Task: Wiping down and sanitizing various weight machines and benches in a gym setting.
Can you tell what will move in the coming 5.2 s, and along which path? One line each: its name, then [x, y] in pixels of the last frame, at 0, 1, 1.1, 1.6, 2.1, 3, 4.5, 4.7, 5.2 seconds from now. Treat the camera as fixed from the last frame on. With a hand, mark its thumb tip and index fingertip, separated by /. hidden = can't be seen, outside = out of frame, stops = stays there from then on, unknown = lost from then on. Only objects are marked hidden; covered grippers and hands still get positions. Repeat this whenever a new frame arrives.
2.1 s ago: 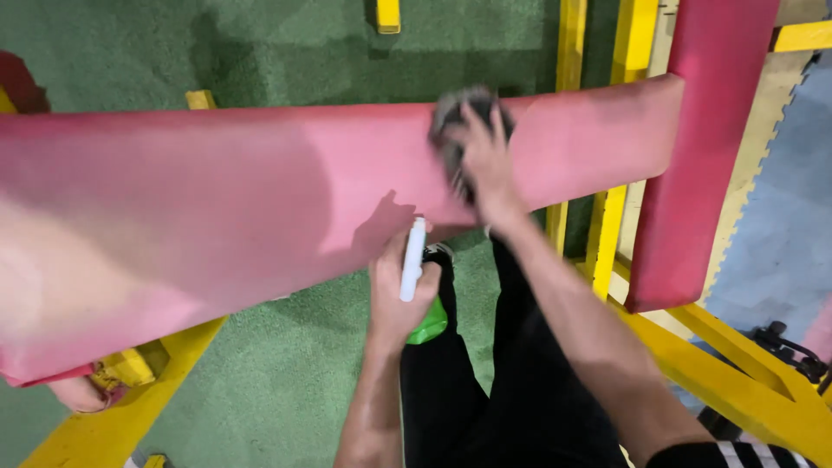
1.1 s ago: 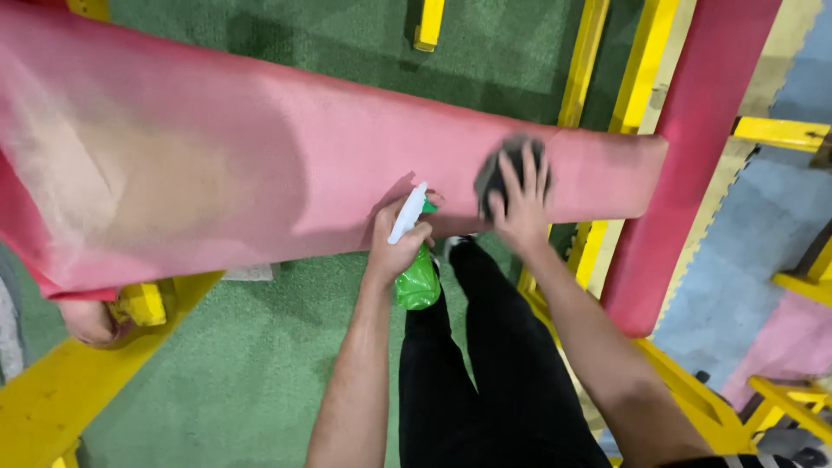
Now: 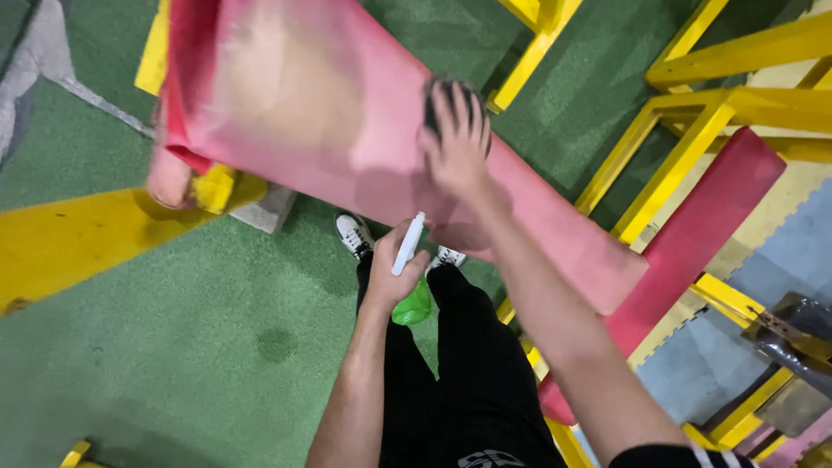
green spray bottle with white nozzle: [411, 277] [257, 259] [248, 260] [244, 252] [299, 217] [295, 333] outside outside outside
dark cleaning cloth: [455, 117] [406, 209] [363, 181] [375, 179] [338, 14] [265, 121] outside outside outside
left hand: [421, 254]/[425, 224] [255, 226]/[251, 203] [248, 227]/[243, 204] [248, 218]/[247, 188] [302, 172]/[293, 150] [262, 294]/[240, 279] outside outside outside
right hand: [425, 126]/[441, 88] [395, 235]/[363, 217] [341, 213]/[308, 191] [361, 214]/[345, 178] [324, 32]/outside [269, 157]/[240, 126] outside outside outside

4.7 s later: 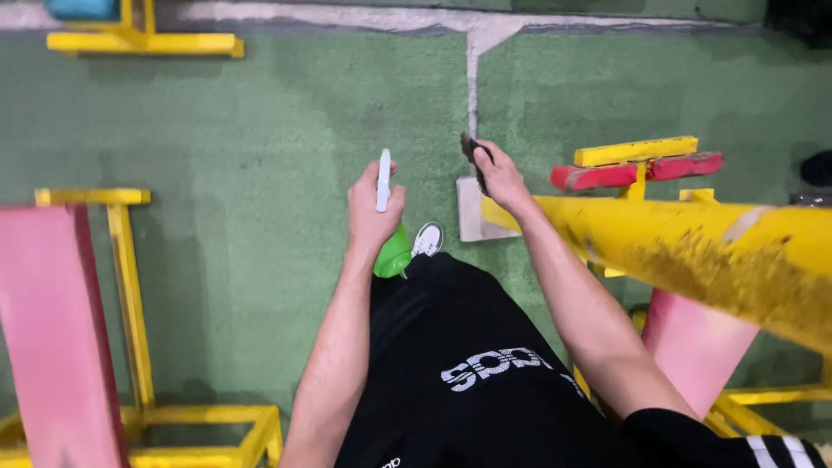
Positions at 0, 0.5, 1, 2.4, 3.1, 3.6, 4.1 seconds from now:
green spray bottle with white nozzle: [389, 225] [446, 61] outside [734, 13] [675, 65] [660, 78] [657, 87]
dark cleaning cloth: [474, 160] [532, 95] [544, 143] [591, 116] [612, 150] [608, 150] [590, 149]
left hand: [394, 188]/[391, 166] [475, 33]/[484, 16] [547, 2]/[566, 3] [718, 53]/[710, 60] [662, 88]/[657, 114] [652, 97]/[655, 121] [648, 108]/[647, 128]
right hand: [478, 150]/[473, 145] [540, 88]/[539, 89] [556, 138]/[551, 141] [595, 125]/[588, 127] [621, 139]/[617, 158] [624, 152]/[613, 151] [606, 136]/[595, 158]

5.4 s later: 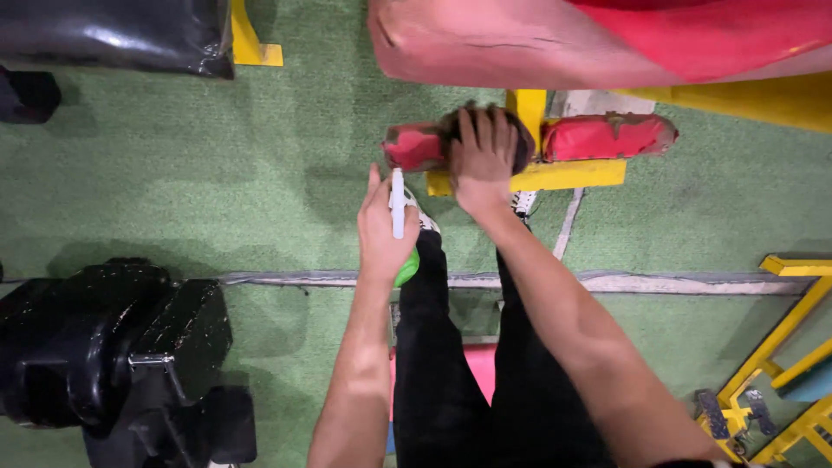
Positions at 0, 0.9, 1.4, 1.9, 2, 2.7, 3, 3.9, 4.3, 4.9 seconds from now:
green spray bottle with white nozzle: [402, 239] [385, 247] [412, 250] [458, 250] [469, 249] [500, 249] [486, 218] [452, 237] [449, 251] [412, 288]
dark cleaning cloth: [487, 139] [405, 143] [439, 185] [604, 178] [556, 181] [624, 140] [530, 101] [505, 115] [525, 117] [426, 45]
left hand: [405, 206]/[396, 171] [385, 215]/[379, 187] [421, 220]/[407, 186] [469, 226]/[463, 192] [481, 227]/[476, 193] [509, 226]/[498, 192] [492, 199]/[482, 166] [481, 221]/[472, 184] [460, 246]/[450, 204] [424, 261]/[398, 190]
right hand: [455, 143]/[464, 114] [383, 177]/[375, 139] [438, 219]/[420, 192] [597, 204]/[596, 171] [543, 203]/[547, 177] [631, 175]/[621, 139] [534, 119]/[535, 83] [518, 107]/[499, 89] [525, 137]/[511, 117] [409, 113]/[350, 71]

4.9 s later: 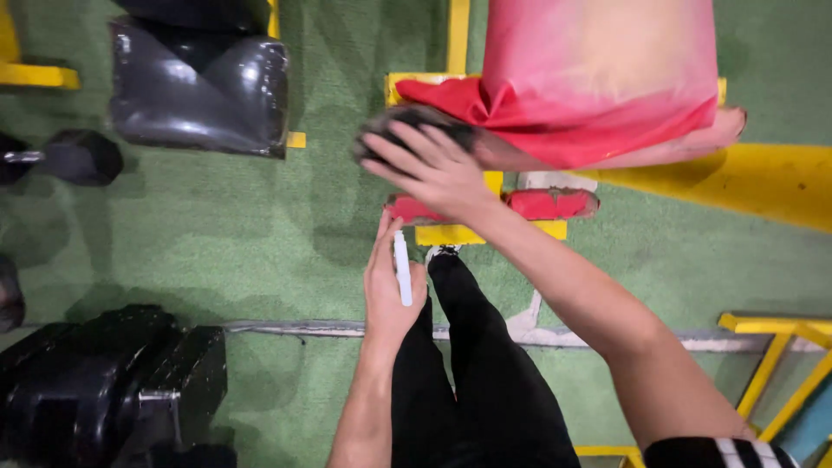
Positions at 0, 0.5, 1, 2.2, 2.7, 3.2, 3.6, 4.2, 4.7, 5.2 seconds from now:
green spray bottle with white nozzle: [403, 279] [438, 300] [429, 304] [282, 138] [384, 38] outside outside outside outside outside
dark cleaning cloth: [413, 138] [530, 172] [498, 80] [527, 20] outside [527, 35] outside outside outside outside
left hand: [411, 263]/[396, 217] [438, 271]/[419, 221] [435, 269]/[411, 204] [329, 108]/[358, 30] [425, 10]/outside outside outside outside outside outside
right hand: [403, 173]/[371, 150] [531, 207]/[499, 177] [509, 135]/[488, 83] [467, 61]/[477, 16] outside [476, 69]/[501, 5] outside outside outside outside

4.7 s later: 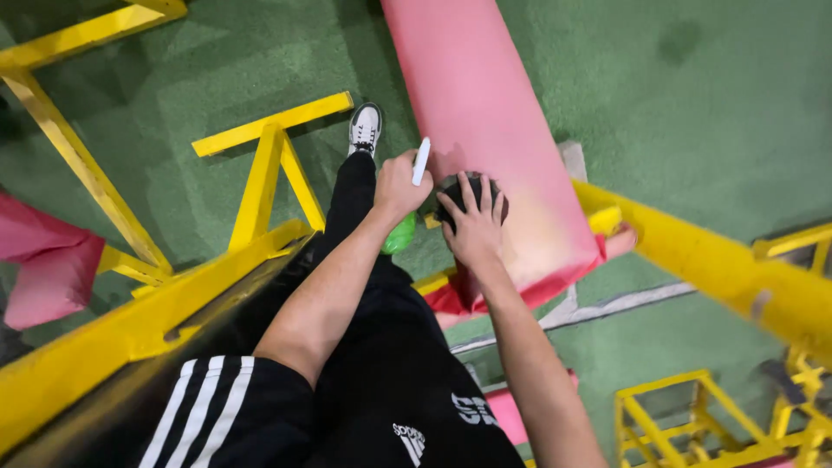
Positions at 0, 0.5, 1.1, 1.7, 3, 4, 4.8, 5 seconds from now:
green spray bottle with white nozzle: [408, 203] [398, 132] [364, 76] [374, 63] outside outside outside outside
dark cleaning cloth: [471, 200] [461, 129] [442, 88] [437, 29] outside outside outside outside
left hand: [423, 171]/[422, 155] [406, 88]/[405, 83] [374, 33]/[373, 25] [380, 18]/[380, 9] outside outside outside outside
right hand: [446, 226]/[439, 194] [439, 153]/[431, 118] [414, 120]/[406, 92] [420, 60]/[412, 25] outside outside outside outside

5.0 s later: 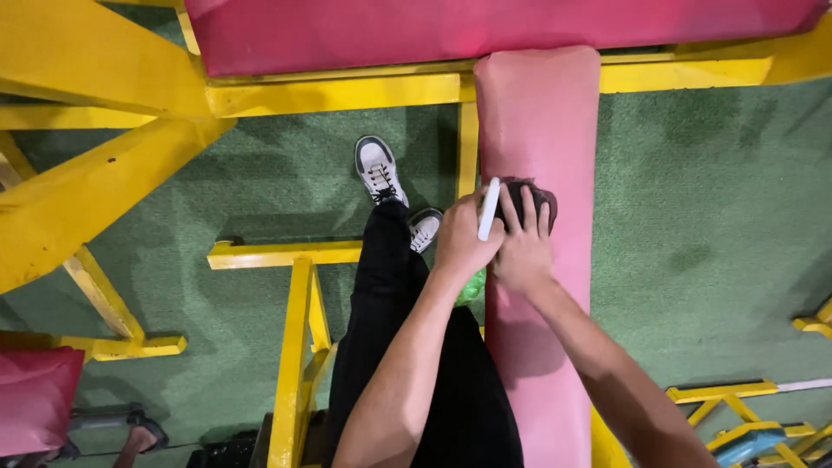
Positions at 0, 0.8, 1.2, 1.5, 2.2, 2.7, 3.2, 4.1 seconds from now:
green spray bottle with white nozzle: [477, 252] [489, 313] [509, 430] outside [482, 425] [370, 399] outside outside
dark cleaning cloth: [523, 209] [536, 253] [526, 315] [617, 362] [599, 326] [616, 268] [605, 280] outside
left hand: [493, 220]/[494, 191] [510, 268]/[494, 234] [554, 394]/[554, 343] [567, 448]/[582, 388] [592, 395]/[584, 334] [462, 322]/[452, 243] [341, 408]/[325, 279] unknown
right hand: [494, 236]/[488, 203] [493, 268]/[501, 231] [524, 334]/[509, 310] [614, 368]/[644, 330] [610, 337]/[634, 286] [629, 307]/[649, 205] [620, 300]/[672, 180] outside

